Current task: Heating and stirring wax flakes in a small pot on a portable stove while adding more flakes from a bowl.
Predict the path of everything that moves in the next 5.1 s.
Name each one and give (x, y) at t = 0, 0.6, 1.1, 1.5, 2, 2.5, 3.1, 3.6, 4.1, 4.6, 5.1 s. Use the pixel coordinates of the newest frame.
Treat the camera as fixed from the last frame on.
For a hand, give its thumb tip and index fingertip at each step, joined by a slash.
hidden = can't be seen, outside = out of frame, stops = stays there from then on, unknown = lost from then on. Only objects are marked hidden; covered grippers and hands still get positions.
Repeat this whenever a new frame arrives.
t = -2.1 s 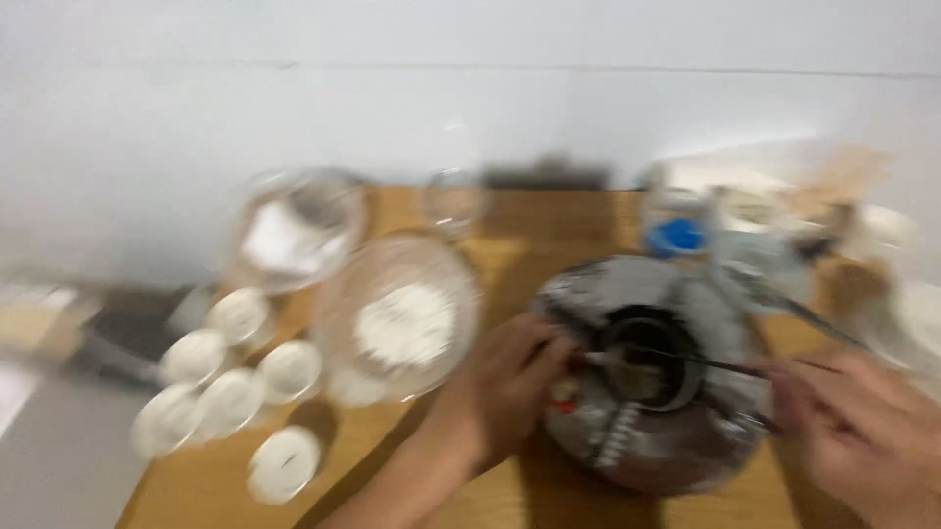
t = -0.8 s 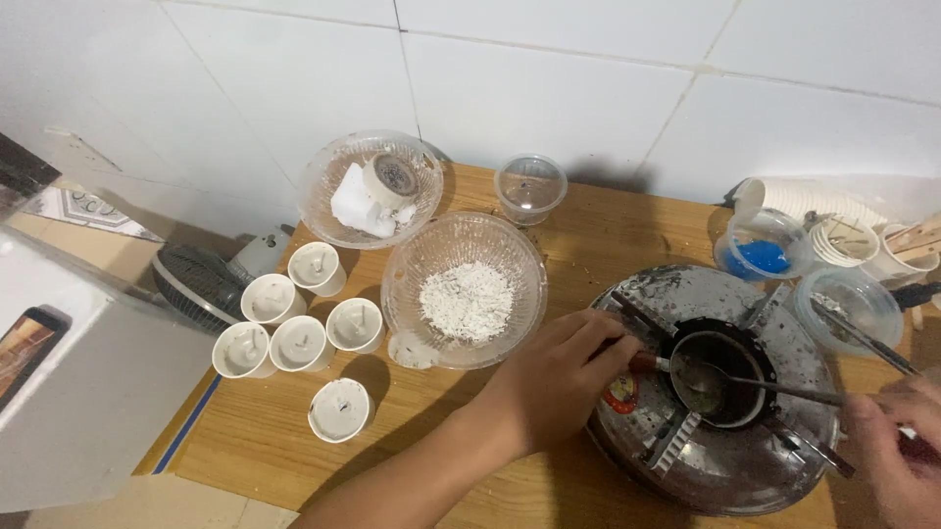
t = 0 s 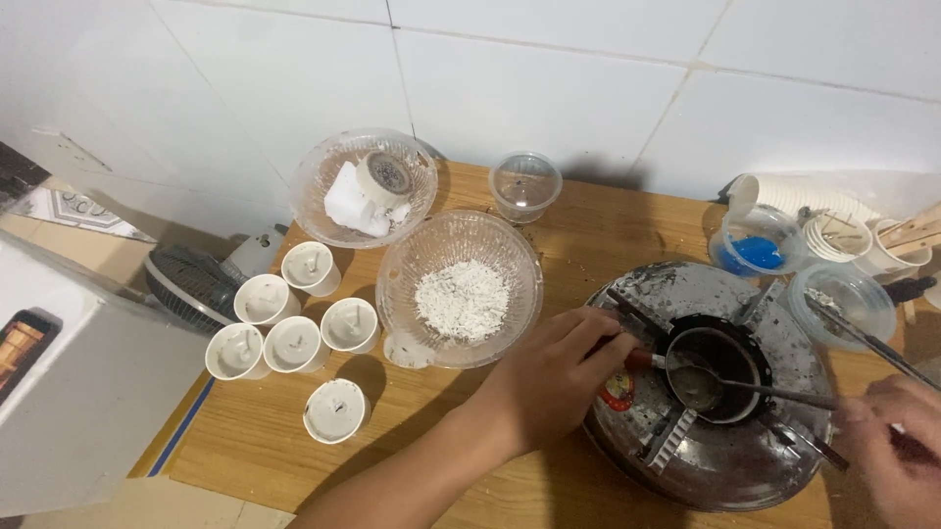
metal spoon: (772, 391) (778, 395) (765, 398) (779, 399) (785, 399) (776, 394) (790, 379) stops
left hand: (594, 360)/(627, 346) (599, 359)/(634, 347) (607, 361)/(633, 348) (611, 364)/(637, 347) (623, 365)/(641, 347) (619, 365)/(639, 342) (622, 362)/(642, 345) (615, 362)/(640, 344) (618, 363)/(644, 346) (622, 363)/(642, 345) (627, 365)/(645, 346)
right hand: (844, 400)/(837, 425) (844, 400)/(859, 448) (845, 399)/(856, 447) (857, 395)/(870, 455) (853, 398)/(877, 460) (846, 401)/(865, 462) (870, 386)/(862, 434) (853, 384)/(845, 433) (866, 386)/(851, 427) (864, 383)/(857, 430) (863, 383)/(875, 442)

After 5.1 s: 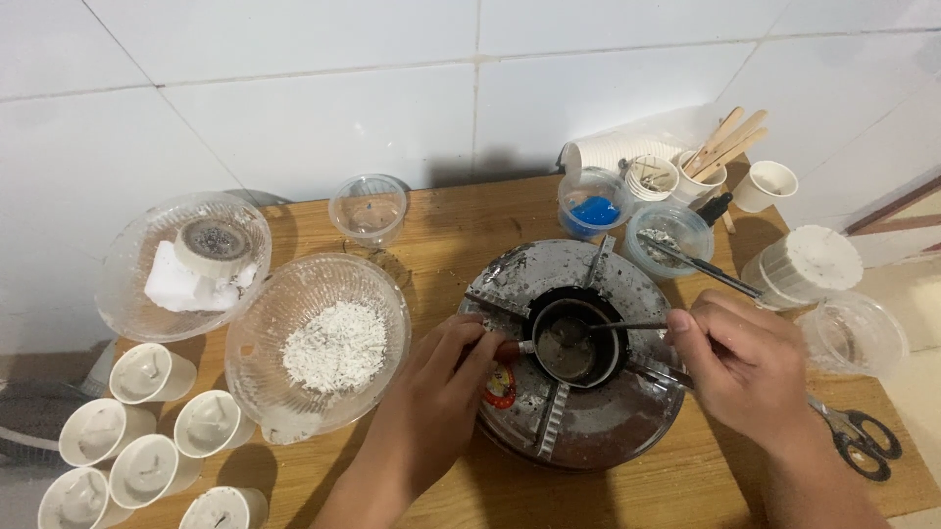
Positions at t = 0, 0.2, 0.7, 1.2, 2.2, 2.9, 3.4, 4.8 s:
right hand: (676, 312)/(700, 359) (678, 312)/(696, 361) (681, 309)/(676, 346) (680, 309)/(672, 346) (691, 309)/(681, 341) (672, 314)/(670, 349) (670, 315)/(663, 345) (683, 311)/(674, 335)

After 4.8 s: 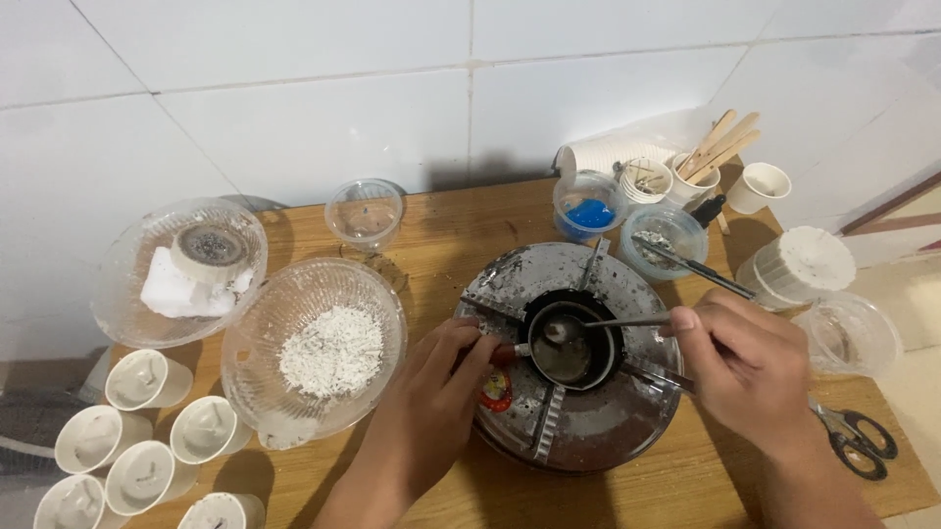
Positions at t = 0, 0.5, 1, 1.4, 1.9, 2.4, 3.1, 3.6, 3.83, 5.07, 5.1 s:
right hand: (677, 313)/(668, 338) (668, 317)/(669, 352) (661, 320)/(675, 361) (661, 319)/(665, 357) (662, 317)/(670, 357) (665, 314)/(689, 361) (665, 316)/(678, 358) (665, 319)/(677, 363) (665, 320)/(676, 364) (671, 310)/(689, 363) (667, 312)/(685, 362)

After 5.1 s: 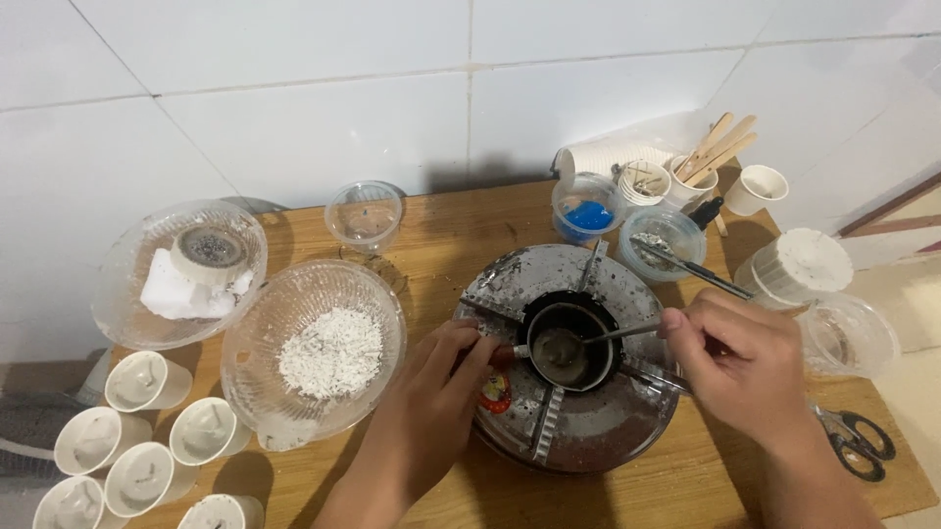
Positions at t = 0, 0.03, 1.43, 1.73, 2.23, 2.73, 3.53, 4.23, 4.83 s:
right hand: (669, 311)/(687, 364) (665, 313)/(683, 363) (660, 317)/(668, 351) (661, 317)/(646, 309) (661, 318)/(643, 306) (657, 328)/(642, 311) (655, 331)/(641, 313) (658, 333)/(642, 316) (659, 340)/(634, 328)

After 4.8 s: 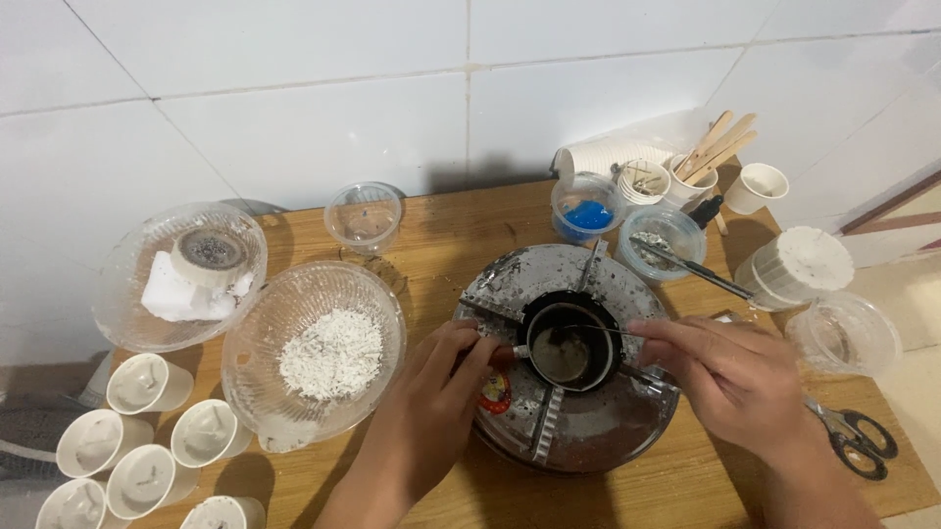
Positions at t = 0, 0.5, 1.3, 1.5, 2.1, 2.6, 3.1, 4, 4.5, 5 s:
metal spoon: (606, 329) (608, 331) (619, 356) (615, 350) (621, 353) (617, 340) (615, 345) stops
right hand: (659, 340)/(634, 328) (660, 343)/(638, 335) (660, 360)/(645, 353) (662, 352)/(646, 348) (669, 350)/(650, 347) (675, 340)/(652, 338) (664, 347)/(643, 343) stops

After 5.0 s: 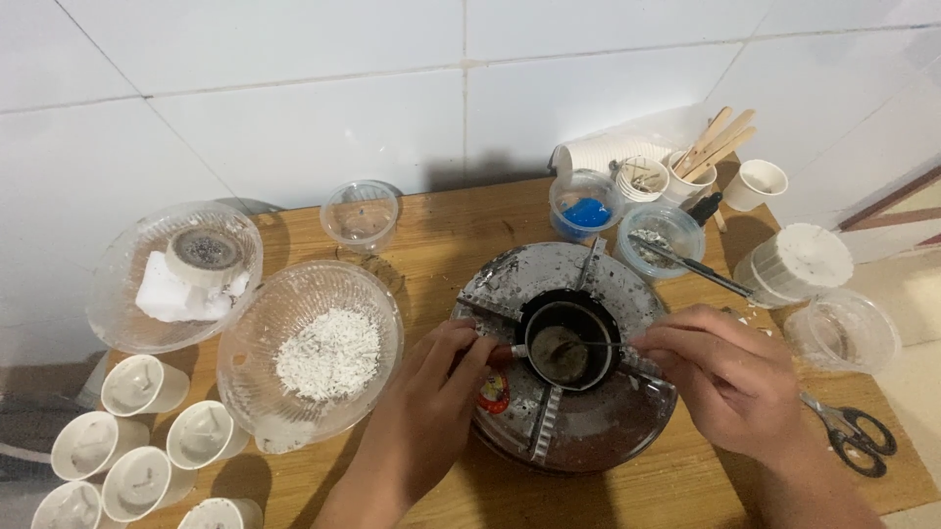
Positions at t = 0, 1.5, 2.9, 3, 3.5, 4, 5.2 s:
metal spoon: (609, 344) (614, 329) (611, 332) (611, 331) (613, 331) (618, 325) (652, 384)
right hand: (657, 348)/(640, 341) (671, 331)/(648, 331) (662, 338)/(644, 332) (664, 338)/(644, 333) (666, 338)/(648, 332) (677, 331)/(657, 329) (691, 371)/(677, 358)

